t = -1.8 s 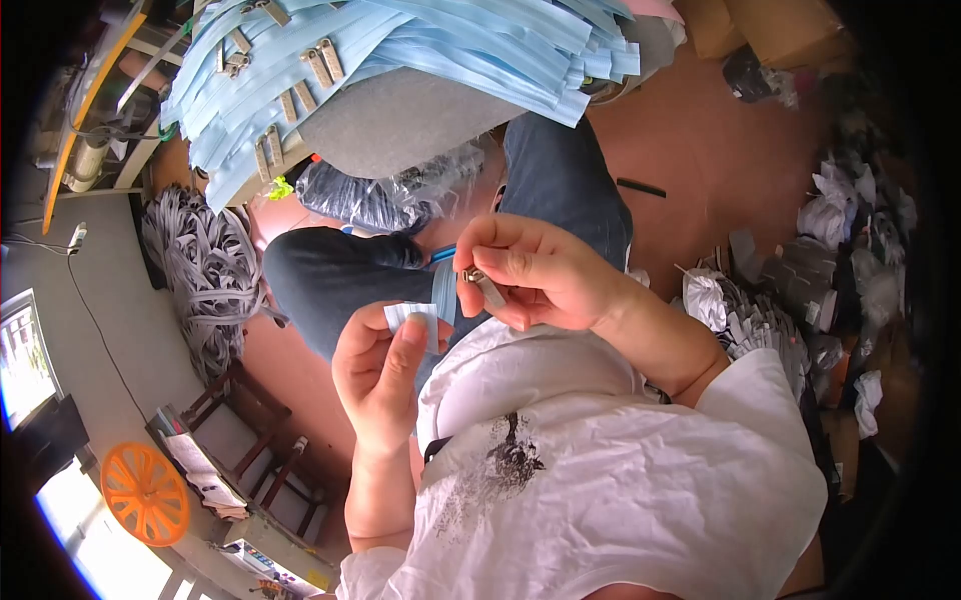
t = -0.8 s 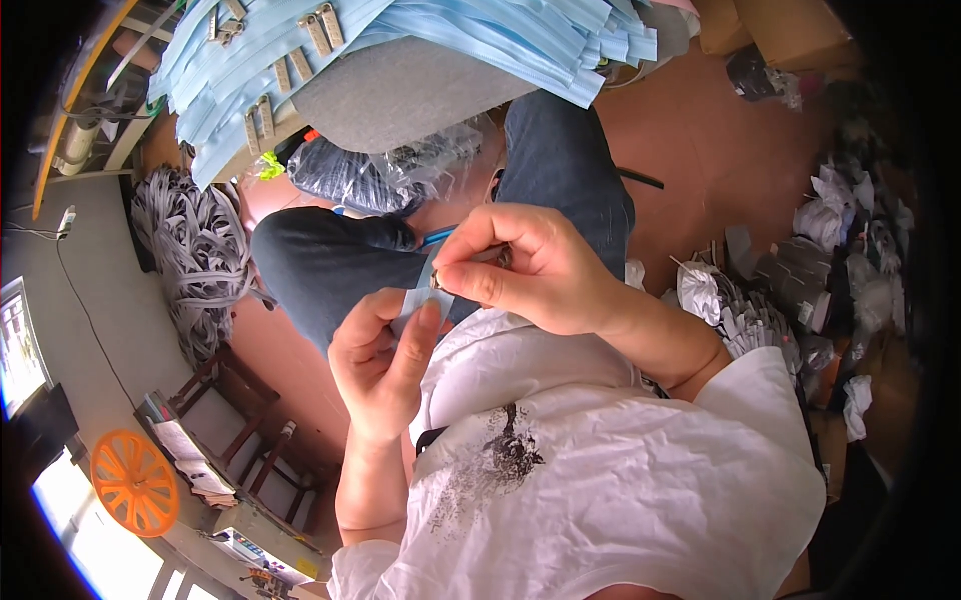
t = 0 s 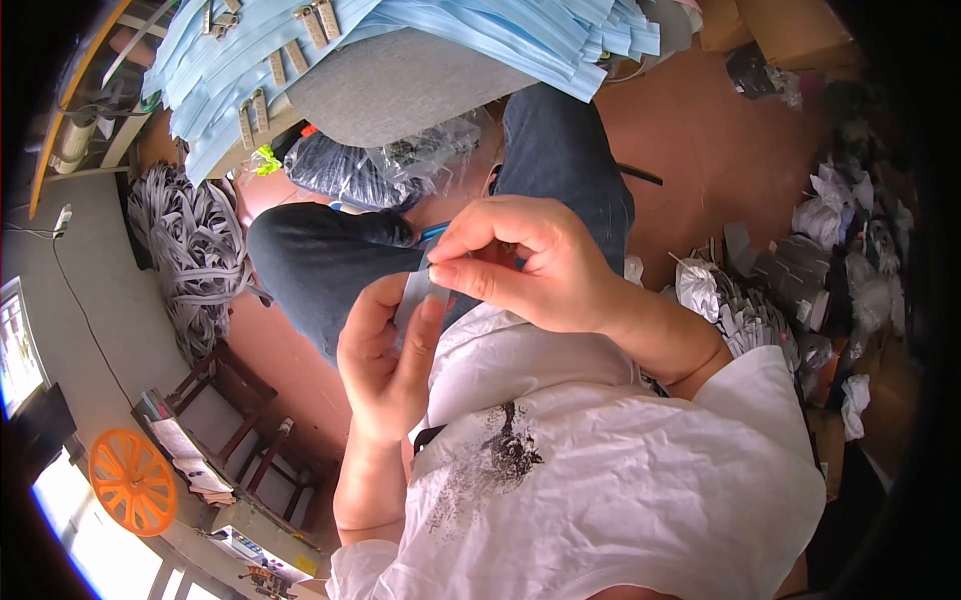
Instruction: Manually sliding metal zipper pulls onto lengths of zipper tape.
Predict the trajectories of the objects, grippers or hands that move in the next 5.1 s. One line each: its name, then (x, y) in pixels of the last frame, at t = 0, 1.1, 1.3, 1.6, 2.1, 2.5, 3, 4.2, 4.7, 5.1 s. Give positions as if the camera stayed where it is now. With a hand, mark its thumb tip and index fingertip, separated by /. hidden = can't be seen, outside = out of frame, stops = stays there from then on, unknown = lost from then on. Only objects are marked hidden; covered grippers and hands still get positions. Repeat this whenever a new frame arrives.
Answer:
light blue zipper tape: (417, 294) (416, 300) (413, 306) (404, 268) hidden hidden hidden (407, 272) (403, 273) (415, 290)
metal zipper pull: (429, 270) (406, 275) (404, 284) (402, 298) (387, 318) (404, 313) (392, 330) (406, 325) (409, 322) (427, 249)
left hand: (430, 302)/(427, 287) (385, 298)/(386, 277) (380, 299)/(380, 284) (378, 300)/(386, 292) (358, 307)/(381, 298) (381, 315)/(384, 300) (367, 330)/(383, 307) (397, 342)/(381, 319) (399, 329)/(393, 323) (408, 309)/(396, 280)
right hand: (449, 280)/(452, 268) (434, 284)/(427, 261) (433, 292)/(434, 276) (421, 321)/(441, 300) (405, 328)/(435, 320) (424, 324)/(446, 306) (411, 339)/(438, 323) (428, 359)/(423, 315) (414, 345)/(418, 314) (433, 266)/(424, 252)

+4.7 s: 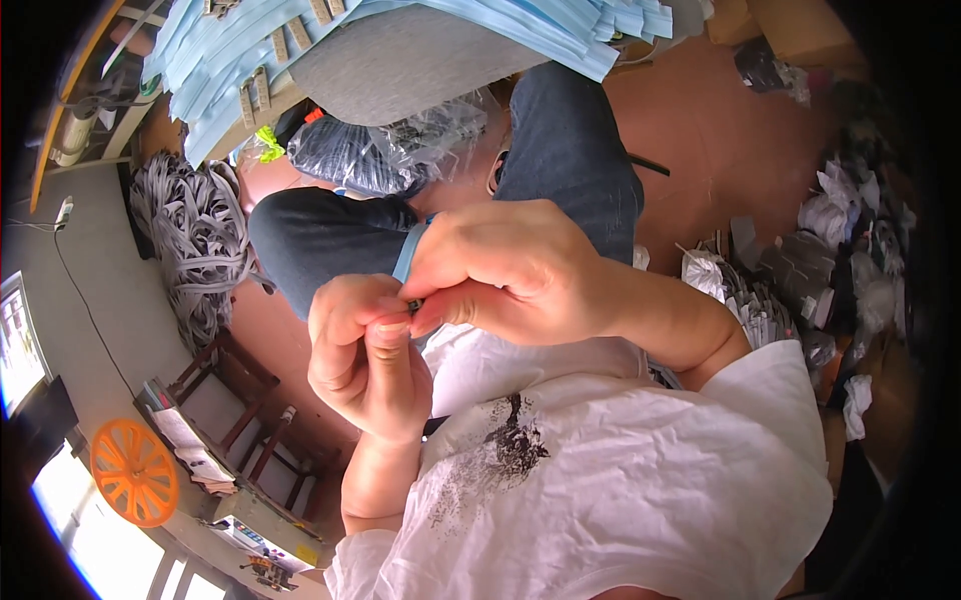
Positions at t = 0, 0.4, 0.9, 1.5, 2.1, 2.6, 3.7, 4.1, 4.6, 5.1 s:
light blue zipper tape: (408, 255) (422, 272) (415, 268) (373, 307) (418, 223) (419, 226) (408, 259) (407, 255) stops
metal zipper pull: (414, 306) (435, 229) (490, 229) (462, 234) (444, 238) (441, 236) (417, 278) (415, 280) (403, 266) (401, 296)
left hand: (404, 314)/(398, 307) (413, 293)/(401, 263) (375, 289)/(377, 266) (220, 288)/(242, 273) (455, 330)/(424, 303) (395, 324)/(343, 293) (407, 304)/(398, 294) (414, 300)/(403, 296) (399, 291)/(399, 273) (375, 301)/(388, 283)
right hand: (420, 330)/(425, 297) (441, 246)/(431, 232) (514, 199)/(475, 210) (459, 342)/(451, 333) (458, 228)/(439, 247) (458, 221)/(436, 234) (435, 277)/(415, 265) (428, 284)/(419, 274) (427, 278)/(418, 256) (427, 300)/(431, 283)

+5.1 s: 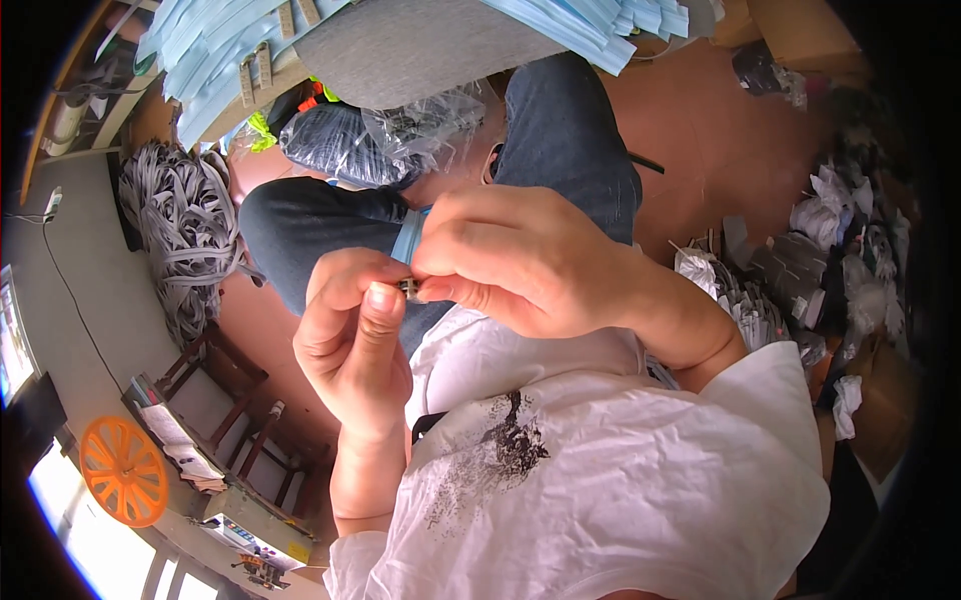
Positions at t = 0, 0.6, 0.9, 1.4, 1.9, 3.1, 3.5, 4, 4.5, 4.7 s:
light blue zipper tape: (408, 240) (417, 268) (422, 282) (431, 307) hidden (408, 283) (377, 269) (410, 274) (425, 267) (426, 258)
metal zipper pull: (408, 286) (406, 289) (409, 291) (398, 282) (411, 302) (411, 301) (374, 289) (397, 308) hidden hidden
metal zipper pull: hidden hidden hidden hidden hidden hidden (478, 187) (518, 236) (470, 245) (509, 234)
left hand: (380, 292)/(394, 273) (384, 318)/(381, 275) (391, 317)/(384, 275) (371, 301)/(382, 275) (385, 298)/(407, 287) (344, 306)/(353, 255) (315, 261)/(355, 237) (360, 270)/(390, 244) (377, 267)/(399, 235) (381, 278)/(408, 245)
right hand: (435, 292)/(441, 273) (420, 322)/(421, 271) (429, 324)/(424, 273) (419, 298)/(425, 269) (435, 326)/(464, 301) (430, 322)/(426, 291) (488, 214)/(435, 176) (544, 182)/(514, 217) (518, 206)/(481, 212) (525, 199)/(487, 208)

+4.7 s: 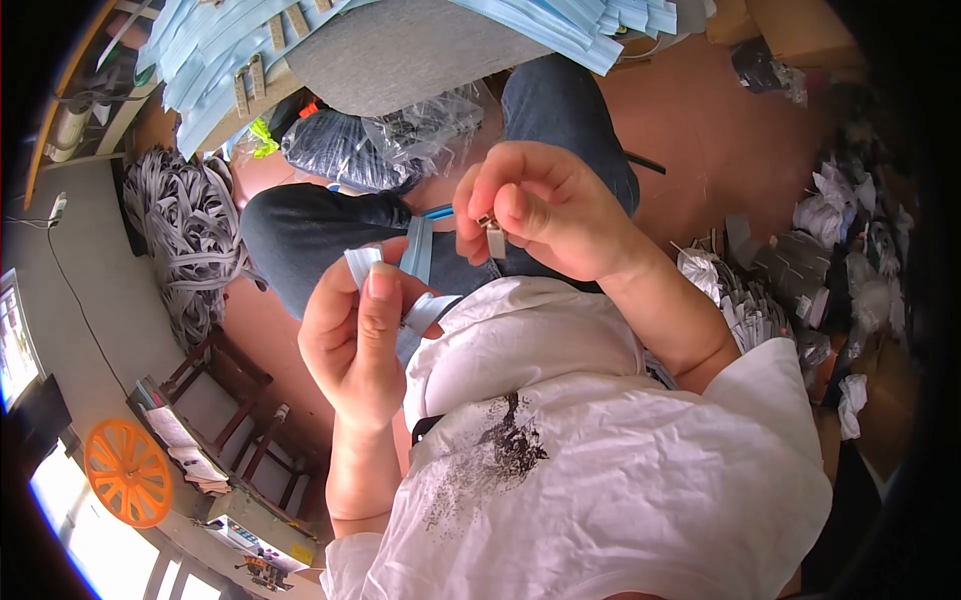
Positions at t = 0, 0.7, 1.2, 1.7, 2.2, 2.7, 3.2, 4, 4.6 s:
light blue zipper tape: (416, 262) (419, 257) (411, 255) (409, 252) (407, 252) (406, 262) (413, 278) (396, 271) (396, 283)
metal zipper pull: (494, 237) (467, 216) (432, 244) (427, 253) (423, 254) (418, 255) (391, 246) (382, 286) (385, 295)
left hand: (371, 282)/(398, 249) (385, 280)/(407, 251) (413, 286)/(418, 273) (416, 288)/(413, 277) (419, 288)/(412, 275) (406, 272)/(410, 248) (353, 261)/(379, 243) (341, 280)/(370, 263) (361, 297)/(369, 265)
right hand: (508, 202)/(473, 211) (488, 214)/(462, 198) (454, 245)/(430, 235) (447, 260)/(428, 244) (445, 261)/(426, 249) (440, 263)/(426, 243) (438, 302)/(434, 232) (415, 289)/(415, 264) (418, 291)/(420, 268)

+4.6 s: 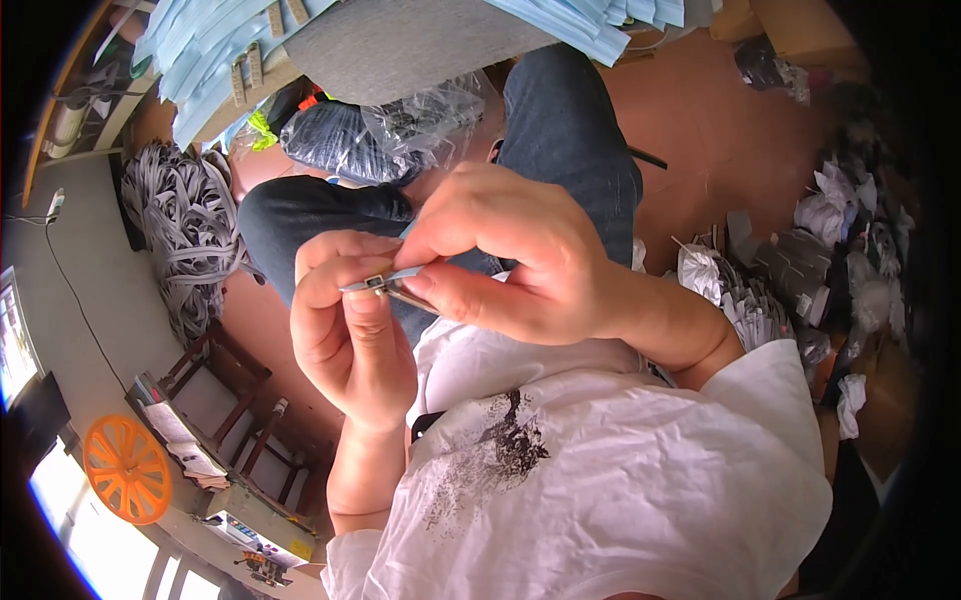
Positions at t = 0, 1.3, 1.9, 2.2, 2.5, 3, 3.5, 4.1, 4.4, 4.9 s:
light blue zipper tape: (399, 276) (415, 252) (414, 247) (415, 246) (414, 247) (432, 256) (419, 243) (420, 250) (405, 260) (416, 231)
metal zipper pull: hidden hidden hidden hidden hidden (431, 263) (417, 257) (400, 249) hidden hidden
metal zipper pull: (387, 288) (413, 333) (410, 328) (411, 325) (412, 328) (425, 325) (431, 298) (417, 295) (417, 305) (420, 294)
left hand: (363, 290)/(372, 258) (416, 327)/(405, 310) (407, 327)/(407, 296) (411, 324)/(409, 305) (413, 326)/(404, 304) (423, 325)/(400, 314) (436, 318)/(419, 296) (431, 316)/(407, 316) (415, 312)/(382, 303) (404, 300)/(392, 292)
right hand: (422, 285)/(425, 260) (438, 317)/(432, 296) (435, 318)/(431, 294) (435, 318)/(431, 293) (442, 321)/(433, 293) (453, 309)/(444, 291) (452, 304)/(445, 273) (446, 308)/(439, 293) (446, 304)/(433, 274) (431, 303)/(417, 271)

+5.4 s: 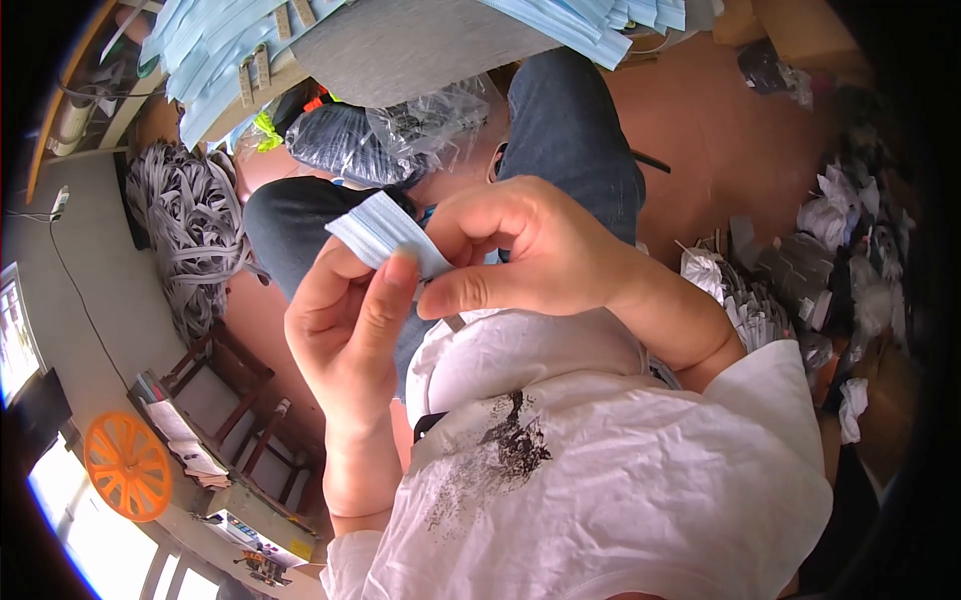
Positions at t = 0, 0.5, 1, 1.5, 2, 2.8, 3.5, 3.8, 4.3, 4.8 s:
light blue zipper tape: (402, 247) (407, 256) (370, 226) outside outside outside outside outside stops
metal zipper pull: (447, 315) (429, 285) (393, 229) outside outside outside outside outside outside hidden
light blue zipper tape: hidden hidden hidden hidden hidden (177, 209) (245, 205) (247, 148) outside outside
left hand: (389, 271)/(391, 236) (322, 227)/(341, 231) (256, 191)/(282, 188) unknown
right hand: (433, 313)/(449, 292) (443, 233)/(431, 259) (417, 238)/(416, 263) outside outside outside outside outside outside outside

